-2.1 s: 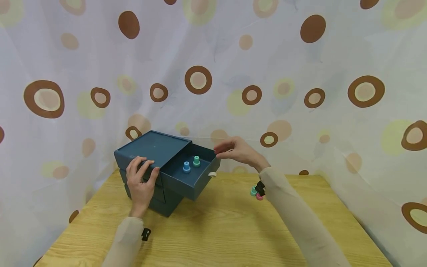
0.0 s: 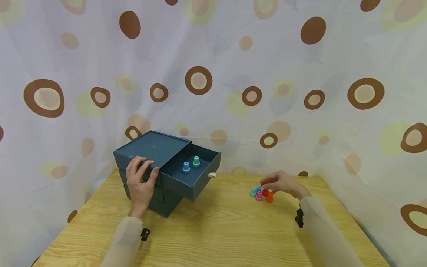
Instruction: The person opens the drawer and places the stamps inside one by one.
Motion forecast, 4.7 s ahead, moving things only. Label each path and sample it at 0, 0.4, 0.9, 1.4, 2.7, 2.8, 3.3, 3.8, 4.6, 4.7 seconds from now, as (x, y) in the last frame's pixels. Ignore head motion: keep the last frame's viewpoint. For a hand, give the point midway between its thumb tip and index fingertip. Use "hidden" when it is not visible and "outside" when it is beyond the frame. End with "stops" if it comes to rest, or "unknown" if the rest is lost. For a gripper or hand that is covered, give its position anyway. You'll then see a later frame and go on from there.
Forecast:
orange stamp: (270, 197) (270, 197) (270, 198) (271, 199) (261, 186) (260, 186) (258, 183) (256, 175) (241, 170) (240, 169)
right hand: (265, 183) (270, 186) (272, 191) (272, 195) (261, 182) (261, 182) (259, 179) (257, 171) (243, 164) (241, 164)

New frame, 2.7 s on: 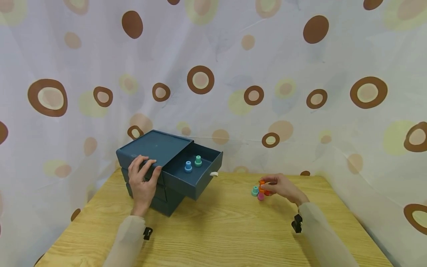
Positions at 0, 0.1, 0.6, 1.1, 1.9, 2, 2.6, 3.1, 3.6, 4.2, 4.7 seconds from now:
orange stamp: (263, 185) (262, 185) (260, 183) (258, 175) (243, 169) (242, 169) (235, 167) (230, 164) (223, 157) (215, 153) (206, 153)
right hand: (263, 182) (263, 181) (261, 179) (259, 170) (245, 164) (243, 164) (237, 162) (233, 160) (226, 154) (218, 149) (209, 149)

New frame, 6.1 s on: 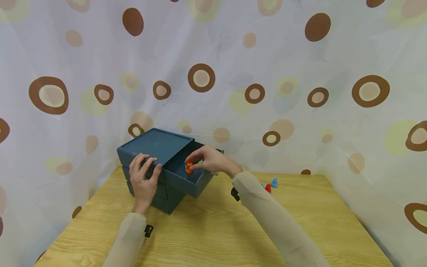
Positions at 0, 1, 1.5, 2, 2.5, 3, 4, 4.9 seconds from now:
dark teal top drawer with white tab: (193, 173) (193, 173) (193, 173) (193, 173) (195, 170) (193, 170) (181, 165) (178, 161)
right hand: (194, 164) (194, 160) (209, 155) (222, 161) (220, 171) (218, 172) (198, 163) (190, 160)

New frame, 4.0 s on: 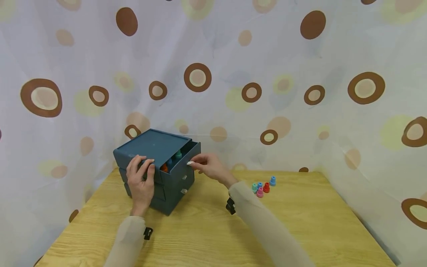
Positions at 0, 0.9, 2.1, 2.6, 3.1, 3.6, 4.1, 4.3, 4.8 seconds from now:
dark teal middle drawer with white tab: (179, 180) (179, 180) (177, 179) (179, 179) (182, 179) (185, 180) (188, 182) stops
right hand: (196, 163) (187, 160) (189, 176) (190, 176) (197, 178) (202, 179) (208, 181) (210, 182) (214, 183)

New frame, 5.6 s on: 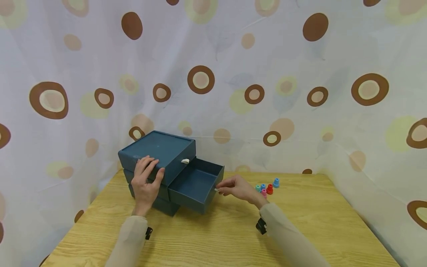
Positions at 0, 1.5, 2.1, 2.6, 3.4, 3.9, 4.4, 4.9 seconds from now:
right hand: (222, 186) (261, 181) (275, 177) (279, 176) (277, 180) (278, 183) (282, 179) (279, 173)

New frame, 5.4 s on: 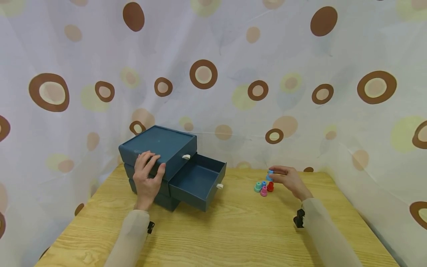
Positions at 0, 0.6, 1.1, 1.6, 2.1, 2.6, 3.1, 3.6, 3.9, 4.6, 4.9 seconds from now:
light blue stamp: (270, 176) (258, 171) (247, 168) (234, 165) (225, 162) (213, 160) (205, 161) (202, 166) (201, 168) (203, 172) (203, 172)
right hand: (272, 170) (261, 166) (249, 163) (237, 162) (229, 158) (217, 157) (209, 157) (206, 163) (205, 164) (207, 162) (208, 159)

